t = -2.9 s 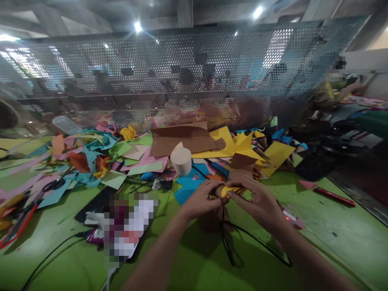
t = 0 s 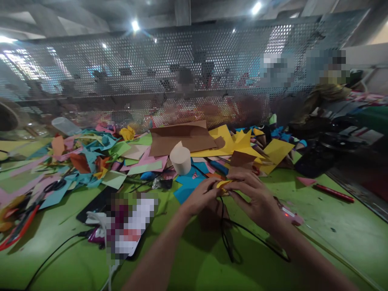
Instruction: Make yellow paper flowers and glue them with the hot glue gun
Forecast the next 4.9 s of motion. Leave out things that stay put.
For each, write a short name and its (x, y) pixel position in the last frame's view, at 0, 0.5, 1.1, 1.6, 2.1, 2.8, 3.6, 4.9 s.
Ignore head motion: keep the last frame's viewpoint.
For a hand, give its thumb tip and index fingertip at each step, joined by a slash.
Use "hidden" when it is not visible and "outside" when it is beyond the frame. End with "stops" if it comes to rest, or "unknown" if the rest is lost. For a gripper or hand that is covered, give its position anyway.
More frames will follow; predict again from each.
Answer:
yellow paper flower: (224, 186) (226, 188) (225, 189) (228, 189) (230, 189) (230, 190) (232, 198) (233, 205)
pink hot glue gun: (289, 214) (289, 214) (289, 214) (289, 214) (284, 222) (289, 199) (270, 184) hidden
left hand: (223, 188)/(226, 185) (223, 191)/(225, 185) (225, 194)/(223, 185) (223, 194)/(223, 185) (223, 195)/(224, 186) (223, 195)/(224, 186) (225, 202)/(225, 194) (224, 208)/(227, 200)
right hand: (232, 190)/(224, 188) (236, 191)/(230, 182) (237, 196)/(233, 192) (247, 194)/(241, 181) (279, 219)/(279, 209) (290, 216)/(290, 201) (263, 192)/(253, 190) unknown

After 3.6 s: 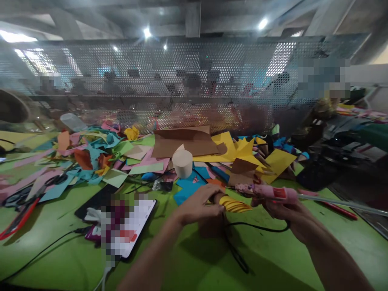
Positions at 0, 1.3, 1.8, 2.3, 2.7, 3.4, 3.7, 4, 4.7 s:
yellow paper flower: (232, 205) (233, 212) (234, 212) (235, 213) (236, 211) (235, 210) (235, 208) (235, 207) (232, 207)
pink hot glue gun: (272, 193) hidden hidden (278, 215) (286, 215) (284, 199) (269, 205) (270, 208) (273, 219)
left hand: (225, 209)/(226, 201) (225, 214)/(227, 207) (227, 214)/(229, 207) (227, 217)/(230, 208) (226, 215)/(229, 206) (228, 214)/(228, 206) (227, 214)/(227, 204) (228, 212)/(228, 201) (232, 212)/(230, 205)

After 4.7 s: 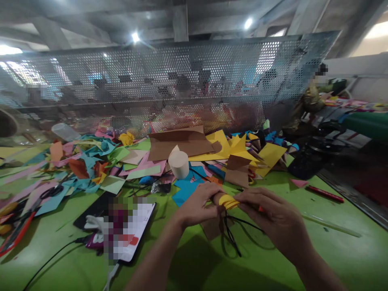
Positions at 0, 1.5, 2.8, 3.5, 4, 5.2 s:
yellow paper flower: (227, 201) (229, 201) (227, 199) (231, 194) (231, 192) (228, 195)
left hand: (227, 206)/(226, 200) (228, 208)/(229, 201) (223, 205)/(227, 201) (226, 206)/(225, 188) (225, 202)/(222, 186) (215, 199)/(220, 191)
right hand: (242, 202)/(236, 200) (240, 199)/(237, 199) (235, 198)/(233, 196) (239, 189)/(236, 189) (237, 195)/(230, 184) (267, 212)/(275, 216)

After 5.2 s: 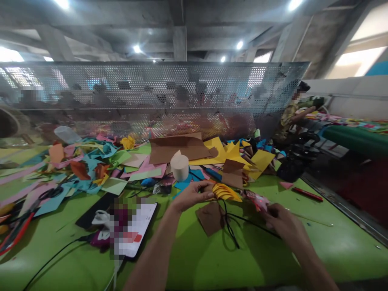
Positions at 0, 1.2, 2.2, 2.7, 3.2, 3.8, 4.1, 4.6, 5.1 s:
yellow paper flower: (226, 192) (228, 205) stops
pink hot glue gun: (259, 202) (260, 200) (257, 201) (256, 202) (257, 202) (251, 205) (258, 203) (266, 192) (258, 211)
left hand: (215, 195)/(218, 190) (216, 204)/(222, 200) stops
right hand: (260, 210)/(266, 214) (260, 211)/(253, 206) (255, 212)/(257, 215) (254, 212)/(253, 209) (254, 211)/(254, 212) (250, 213)/(262, 220) (254, 212)/(255, 213) (264, 198)/(255, 204) (257, 210)/(266, 226)

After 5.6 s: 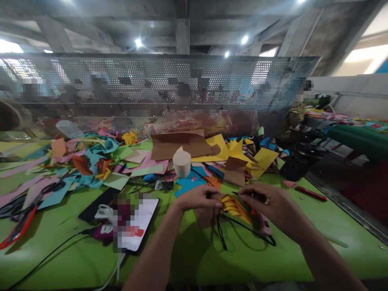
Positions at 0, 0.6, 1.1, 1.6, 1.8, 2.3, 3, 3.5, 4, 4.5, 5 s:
left hand: (224, 207)/(226, 202) (226, 211)/(229, 204) (227, 213)/(230, 205) (226, 212)/(229, 206) stops
right hand: (242, 195)/(240, 197) (234, 196)/(234, 199) (233, 197)/(236, 201) (232, 196)/(235, 201) (232, 196)/(235, 201) (231, 197)/(234, 202) (231, 196)/(233, 200) (230, 199)/(232, 203) (230, 198)/(231, 201) (227, 200)/(228, 202) (230, 195)/(230, 198)

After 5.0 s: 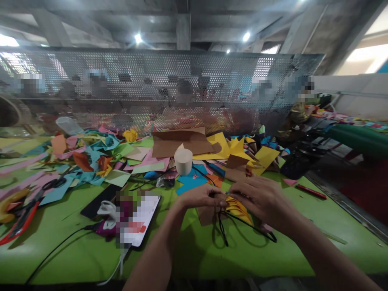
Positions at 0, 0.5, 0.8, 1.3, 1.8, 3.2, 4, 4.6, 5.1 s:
yellow paper flower: (237, 209) (237, 210) (237, 212) (237, 212) (237, 196) (203, 169) (205, 167) (212, 169) (209, 169)
left hand: (227, 206)/(229, 205) (228, 207)/(229, 207) (228, 209)/(231, 207) (227, 210)/(230, 209) (227, 201)/(227, 192) (216, 177)/(208, 175) (214, 174)/(211, 171) (220, 178)/(216, 166) (211, 181)/(204, 180)
right hand: (233, 192)/(232, 195) (233, 195)/(233, 200) (232, 197)/(229, 201) (231, 198)/(228, 201) (247, 187)/(243, 187) (235, 186)/(230, 185) (236, 184)/(232, 183) (233, 184)/(228, 182) (240, 178)/(236, 177)

